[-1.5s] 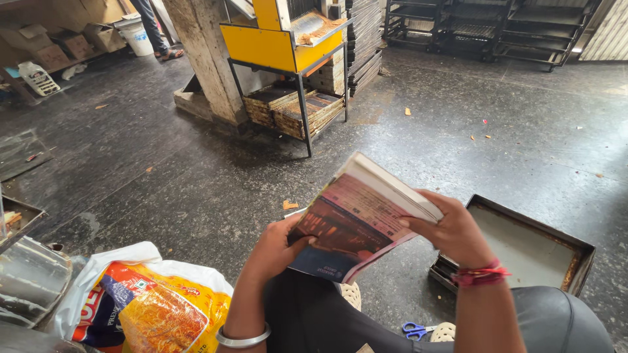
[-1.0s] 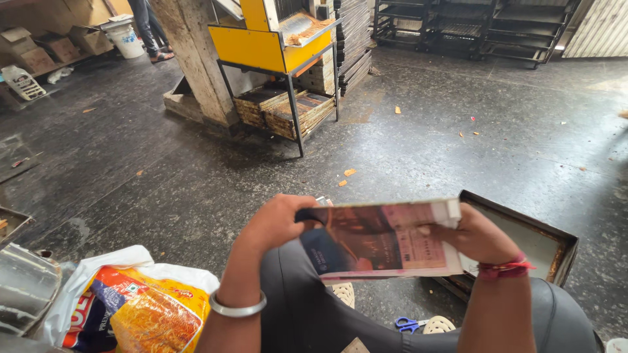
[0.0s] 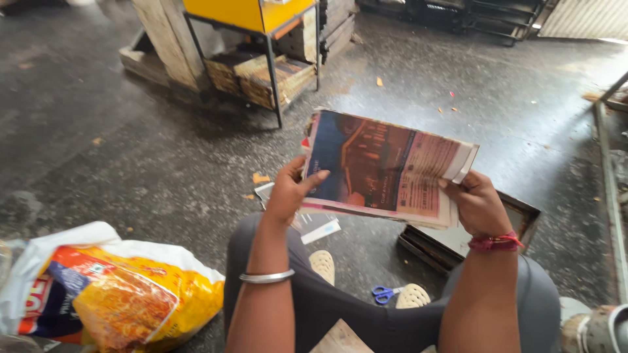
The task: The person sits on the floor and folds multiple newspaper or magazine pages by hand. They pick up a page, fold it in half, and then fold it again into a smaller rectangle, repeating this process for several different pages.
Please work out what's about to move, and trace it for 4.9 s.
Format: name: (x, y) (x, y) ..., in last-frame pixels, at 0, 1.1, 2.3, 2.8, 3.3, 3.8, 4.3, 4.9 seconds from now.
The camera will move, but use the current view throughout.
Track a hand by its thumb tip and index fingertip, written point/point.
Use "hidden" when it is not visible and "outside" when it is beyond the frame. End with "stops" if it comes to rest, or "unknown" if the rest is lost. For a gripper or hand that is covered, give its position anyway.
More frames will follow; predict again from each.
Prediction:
stack of printed newspaper pages: (387, 169) (361, 179) (363, 190) (356, 191) (356, 183) (371, 159) (356, 212) (350, 192)
left hand: (326, 176)/(323, 162) (294, 172)/(289, 162) (309, 189)/(313, 175) (307, 191)/(311, 180) (301, 176)/(306, 172) (307, 175)/(293, 149) (335, 191)/(337, 173) (328, 182)/(330, 178)
right hand: (442, 183)/(435, 172) (410, 174)/(406, 168) (408, 185)/(401, 171) (404, 186)/(397, 175) (406, 178)/(399, 172) (424, 162)/(422, 151) (397, 186)/(390, 177) (370, 175)/(365, 165)

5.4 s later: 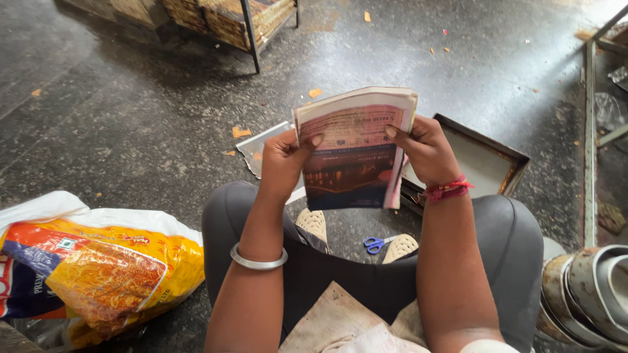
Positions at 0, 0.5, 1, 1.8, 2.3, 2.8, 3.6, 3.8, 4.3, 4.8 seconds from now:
stack of printed newspaper pages: (351, 149) (358, 187) (354, 192) (346, 165) (364, 171) (350, 201) (335, 187) (332, 185) (345, 214) (344, 202)
left hand: (318, 140)/(322, 136) (315, 151)/(320, 143) (318, 153)/(318, 152) (312, 163)/(328, 161) (314, 183)/(337, 160) (343, 171)/(339, 169) (332, 164)/(332, 158) (332, 160)/(329, 159) (342, 172)/(339, 174) (342, 162)/(342, 156)
right hand: (389, 131)/(380, 124) (387, 144)/(378, 136) (387, 140)/(377, 137) (377, 131)/(375, 112) (376, 125)/(375, 120) (343, 162)/(340, 157) (329, 154)/(335, 153) (331, 147)/(335, 149) (338, 147)/(353, 160) (340, 144)/(358, 156)

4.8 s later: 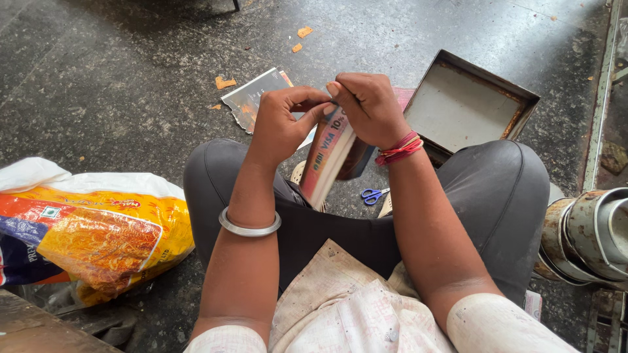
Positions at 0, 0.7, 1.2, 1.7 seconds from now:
stack of printed newspaper pages: (336, 152) (336, 138) (365, 125) (490, 87)
left hand: (332, 106)/(332, 99) (336, 95)/(333, 101) (353, 98)/(343, 106) (281, 77)/(284, 97)
right hand: (329, 84)/(351, 98) (336, 79)/(349, 87) (382, 49)/(392, 76) (599, 15)/(577, 37)

